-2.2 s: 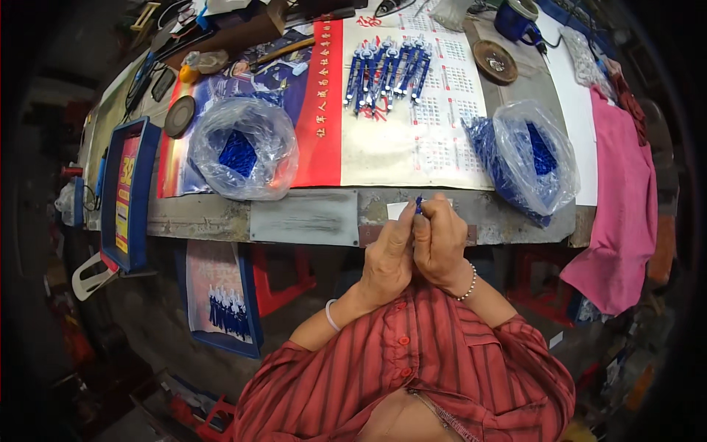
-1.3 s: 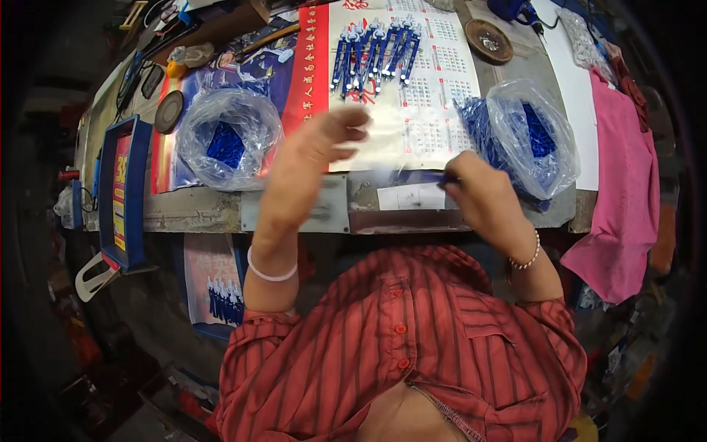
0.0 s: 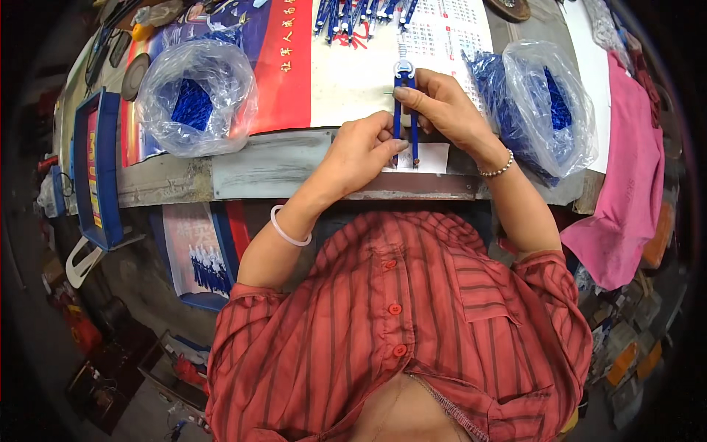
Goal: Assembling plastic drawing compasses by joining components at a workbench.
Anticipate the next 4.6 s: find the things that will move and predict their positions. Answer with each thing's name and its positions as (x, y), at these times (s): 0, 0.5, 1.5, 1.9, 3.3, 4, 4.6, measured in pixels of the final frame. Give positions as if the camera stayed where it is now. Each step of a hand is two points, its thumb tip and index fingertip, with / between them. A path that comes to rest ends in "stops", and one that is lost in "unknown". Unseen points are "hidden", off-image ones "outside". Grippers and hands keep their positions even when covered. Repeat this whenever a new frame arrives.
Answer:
blue drawing compass with white head: (405, 110) (403, 107) (401, 156) (405, 151) (416, 150) (427, 118) (413, 111)
left hand: (402, 146)/(394, 141) (403, 146)/(399, 140) (417, 126)/(404, 147) (422, 122)/(413, 139) (424, 103)/(415, 146) (414, 145)/(407, 152) (407, 146)/(399, 143)
right hand: (395, 98)/(402, 102) (406, 106)/(402, 104) (406, 180)/(400, 169) (410, 173)/(404, 163) (421, 170)/(411, 156) (436, 106)/(427, 113) (407, 87)/(411, 100)

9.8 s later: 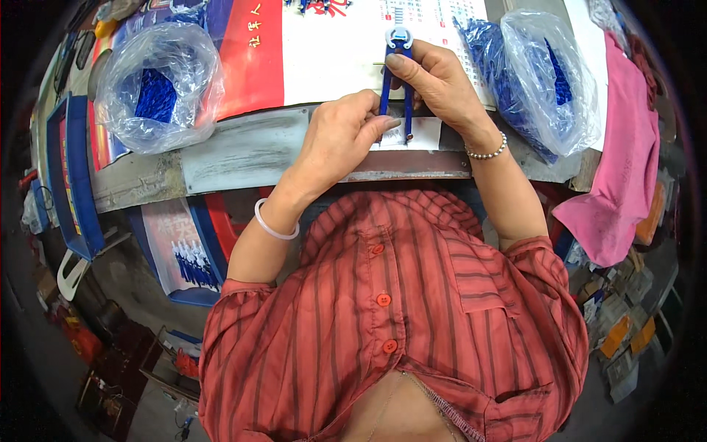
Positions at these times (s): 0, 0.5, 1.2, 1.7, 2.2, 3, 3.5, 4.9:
blue drawing compass with white head: (398, 84) (398, 84) (398, 84) (397, 82) (401, 112) (300, 201) hidden outside
left hand: (392, 122)/(376, 119) (393, 123)/(376, 118) (390, 122)/(377, 115) (390, 121)/(376, 115) (390, 171)/(388, 163) (293, 227)/(279, 213) (185, 270)/(184, 270) (264, 209)/(257, 196)
right hand: (387, 59)/(390, 75) (390, 60)/(391, 74) (389, 61)/(389, 73) (389, 61)/(389, 71) (408, 151)/(405, 141) (314, 228)/(307, 205) (302, 230)/(297, 215) outside

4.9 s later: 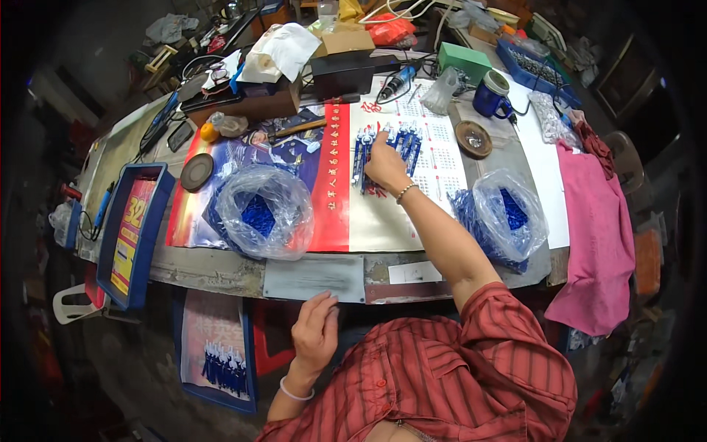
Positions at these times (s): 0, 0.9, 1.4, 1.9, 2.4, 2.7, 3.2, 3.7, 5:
blue drawing compass with white head: (379, 144) (401, 301) (410, 297) (415, 278) (402, 272) (398, 272) (401, 274) (402, 276) (336, 308)
small blue plastic strip: hidden hidden hidden (474, 254) (426, 272) (420, 272) (420, 275) (417, 270) hidden
left hand: (332, 312)/(332, 300) (404, 314)/(410, 301) (414, 310)/(419, 293) (420, 289)/(424, 273) (411, 281)/(412, 266) (413, 285)/(409, 265) (399, 280)/(409, 269) (390, 279)/(410, 273) (328, 310)/(338, 314)
right hand: (376, 163)/(386, 142) (510, 215)/(509, 205) (511, 213)/(512, 208) (476, 244)/(468, 234) (431, 262)/(423, 253) (424, 268)/(419, 259) (422, 269)/(418, 259) (418, 271)/(418, 261) (273, 219)/(271, 217)

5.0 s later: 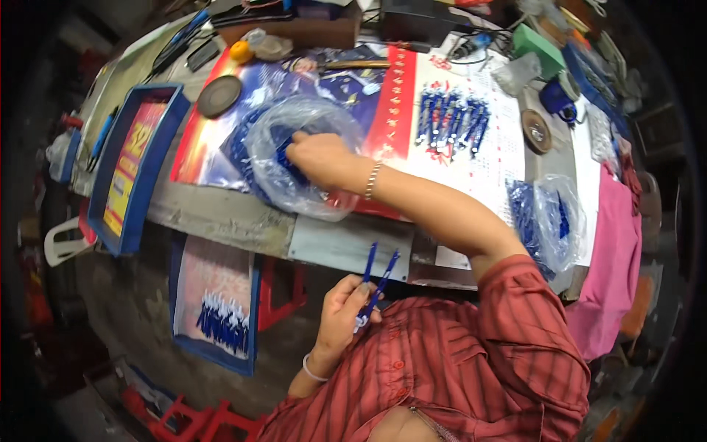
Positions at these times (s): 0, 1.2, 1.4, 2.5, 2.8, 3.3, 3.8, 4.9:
blue drawing compass with white head: (373, 285) (425, 269) (435, 274) (446, 271) (441, 278) (444, 274) (462, 273) (466, 273)
small blue plastic strip: hidden (436, 272) (441, 276) (469, 273) (448, 281) (445, 275) hidden hidden
left hand: (364, 286)/(373, 292) (416, 281)/(420, 276) (425, 286)/(430, 280) (435, 282)/(438, 273) (434, 288)/(440, 275) (440, 286)/(443, 275) (447, 284)/(449, 282) (458, 278)/(457, 286)
right hand: (309, 164)/(306, 161) (456, 270)/(450, 265) (460, 274)/(453, 273) (463, 280)/(464, 253) (464, 269)/(460, 265) (451, 271)/(455, 265) (456, 266)/(455, 269) (469, 245)/(463, 260)

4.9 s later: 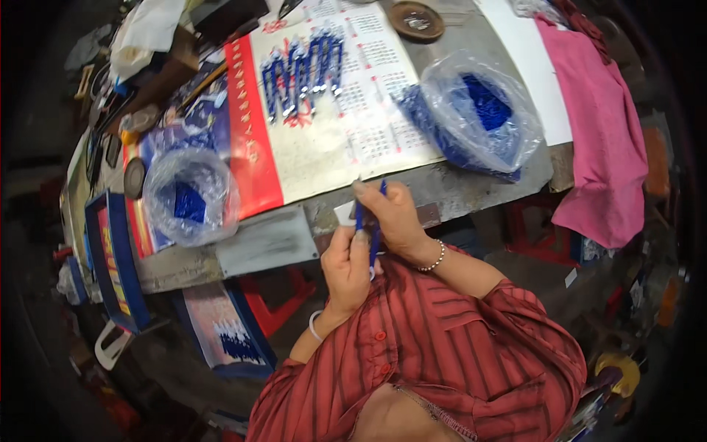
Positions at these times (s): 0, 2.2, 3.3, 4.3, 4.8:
blue drawing compass with white head: (370, 224) (349, 222) (343, 240) (285, 263) (323, 234)
small blue plastic strip: hidden hidden hidden (213, 204) (314, 243)
left hand: (359, 234)/(367, 241) (336, 228)/(352, 220) (320, 237)/(354, 238) (281, 266)/(291, 266) (319, 251)/(325, 238)
right hand: (356, 194)/(361, 212) (378, 184)/(374, 183) (344, 213)/(338, 207) (224, 193)/(220, 191) (339, 230)/(329, 227)

